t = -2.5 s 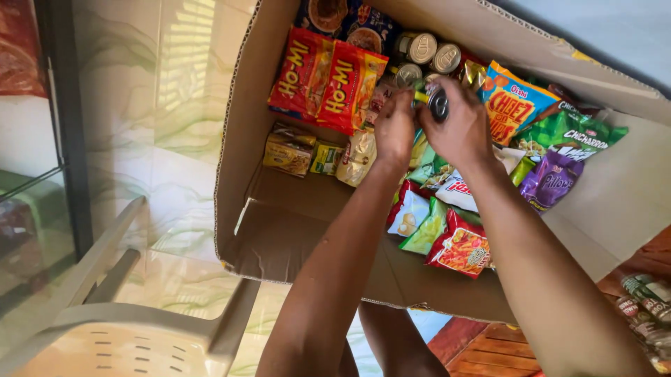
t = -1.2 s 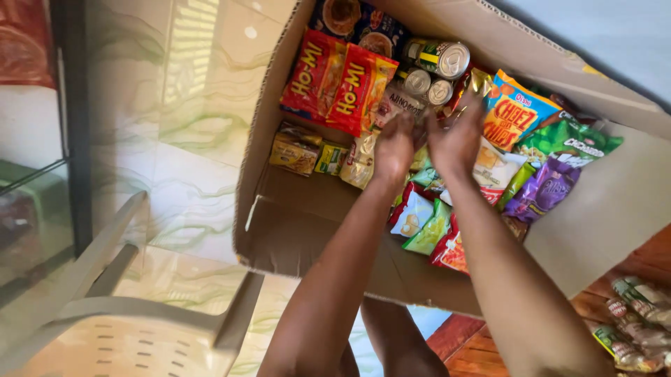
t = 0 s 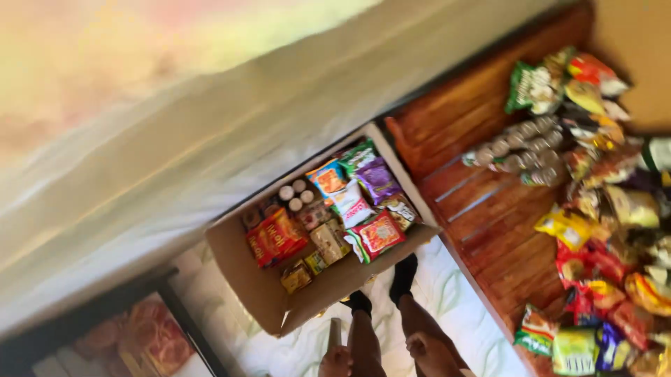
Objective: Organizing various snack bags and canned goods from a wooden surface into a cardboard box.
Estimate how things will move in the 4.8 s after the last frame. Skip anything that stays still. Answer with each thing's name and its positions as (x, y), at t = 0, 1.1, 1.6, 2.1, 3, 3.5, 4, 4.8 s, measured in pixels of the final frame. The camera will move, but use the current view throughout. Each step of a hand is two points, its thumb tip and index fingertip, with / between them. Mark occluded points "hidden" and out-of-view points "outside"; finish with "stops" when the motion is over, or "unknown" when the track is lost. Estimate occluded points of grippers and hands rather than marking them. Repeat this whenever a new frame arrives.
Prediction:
red-labelled sardine can: (505, 164) (505, 164) (501, 182) (508, 241) outside outside outside hidden
left hand: (349, 345)/(350, 340) (458, 218)/(450, 219) (464, 181)/(461, 186) (456, 241)/(462, 248) outside outside outside outside
right hand: (411, 347)/(409, 341) (476, 236)/(479, 232) (482, 192)/(490, 173) (483, 250)/(491, 247) outside outside outside outside

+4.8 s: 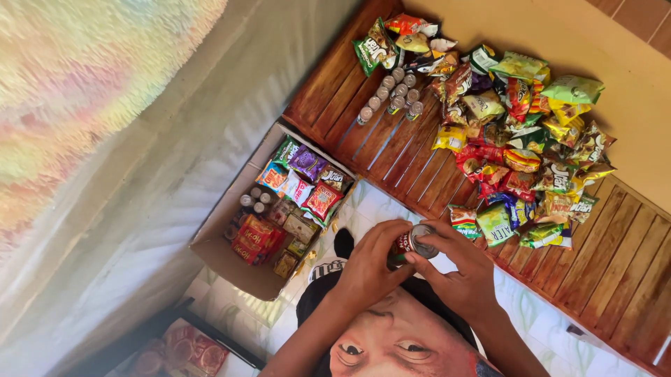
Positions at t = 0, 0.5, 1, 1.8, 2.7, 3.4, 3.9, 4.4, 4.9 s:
red-labelled sardine can: (416, 243) (413, 248) (413, 258) (437, 217) (449, 211) (438, 216) (436, 212) (441, 217) (432, 214)
left hand: (413, 266)/(408, 225) (412, 273)/(403, 231) (414, 287)/(409, 234) (427, 205)/(428, 207) (445, 202)/(451, 197) (417, 183)/(448, 209) (424, 187)/(448, 202) (437, 205)/(441, 202) (418, 193)/(448, 209)
right hand: (409, 259)/(421, 237) (407, 268)/(423, 236) (406, 273)/(418, 238) (444, 223)/(451, 199) (453, 219)/(461, 200) (446, 221)/(456, 190) (431, 244)/(461, 186) (432, 241)/(460, 186) (430, 234)/(451, 185)

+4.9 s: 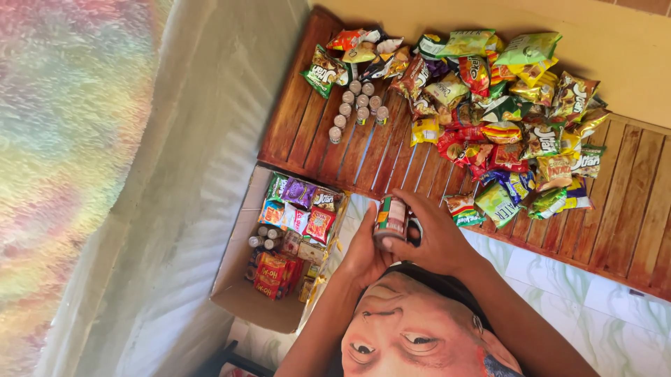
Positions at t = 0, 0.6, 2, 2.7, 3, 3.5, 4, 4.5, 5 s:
red-labelled sardine can: (391, 221) (397, 225) (399, 231) (394, 236) (385, 240) (397, 242) (399, 259) (395, 245) (405, 235)
left hand: (374, 203)/(407, 211) (385, 212)/(399, 211) (384, 214)/(406, 208) (378, 204)/(409, 224) (367, 205)/(408, 222) (386, 218)/(404, 221) (387, 238)/(397, 219) (391, 241)/(391, 217) (418, 250)/(400, 215)
right hand: (389, 244)/(398, 189) (390, 244)/(398, 195) (390, 256)/(405, 192) (393, 265)/(405, 199) (386, 276)/(399, 206) (389, 272)/(389, 206) (402, 240)/(393, 233) (430, 217)/(397, 207) (413, 217)/(385, 204)

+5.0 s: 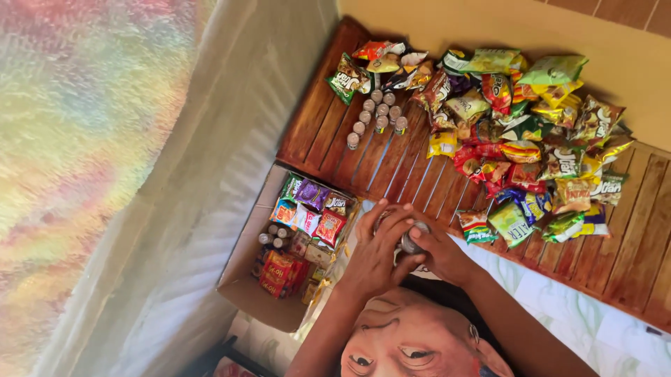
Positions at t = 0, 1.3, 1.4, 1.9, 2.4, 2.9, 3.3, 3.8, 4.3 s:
red-labelled sardine can: (411, 241) (319, 264) (301, 278) (240, 320) (230, 324) (237, 282) (262, 252) (280, 233) (284, 231)
left hand: (423, 256)/(408, 221) (342, 271)/(321, 238) (333, 276)/(311, 243) (258, 317)/(245, 298) (242, 306)/(243, 296) (252, 271)/(250, 274) (270, 248)/(270, 251) (285, 235)/(286, 236) (290, 232)/(292, 232)
right hand: (421, 224)/(394, 210) (362, 218)/(338, 240) (344, 229)/(324, 261) (300, 268)/(293, 278) (274, 312)/(255, 286) (260, 272)/(252, 264) (274, 247)/(268, 241) (292, 222)/(289, 218) (293, 219)/(291, 215)

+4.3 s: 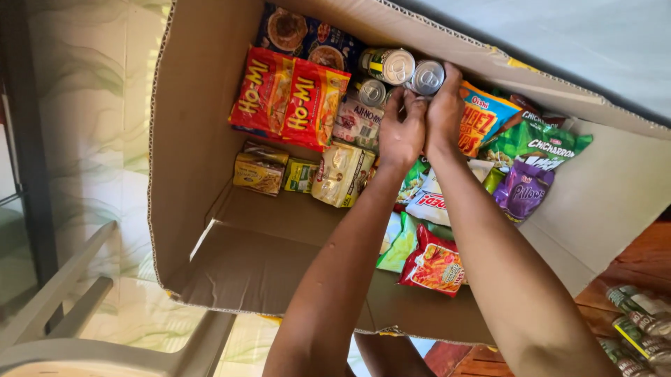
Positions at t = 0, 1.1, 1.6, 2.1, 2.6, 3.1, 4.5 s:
red-labelled sardine can: (426, 79) (418, 92) stops
left hand: (418, 96)/(404, 87) outside unknown
right hand: (442, 76)/(446, 60) outside outside outside outside outside outside/(559, 374)

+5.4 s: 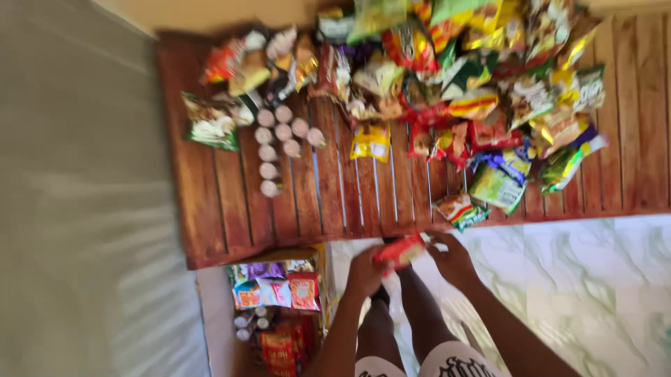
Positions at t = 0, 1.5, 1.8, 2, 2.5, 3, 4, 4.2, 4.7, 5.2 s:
red instant noodle packet: (399, 252) outside outside outside outside outside outside outside outside outside
left hand: (390, 257)/(384, 243) (422, 372)/(427, 360) outside (437, 373)/(450, 368) outside/(445, 376) outside outside outside outside outside
right hand: (429, 245)/(428, 233) outside outside outside outside outside outside outside outside outside

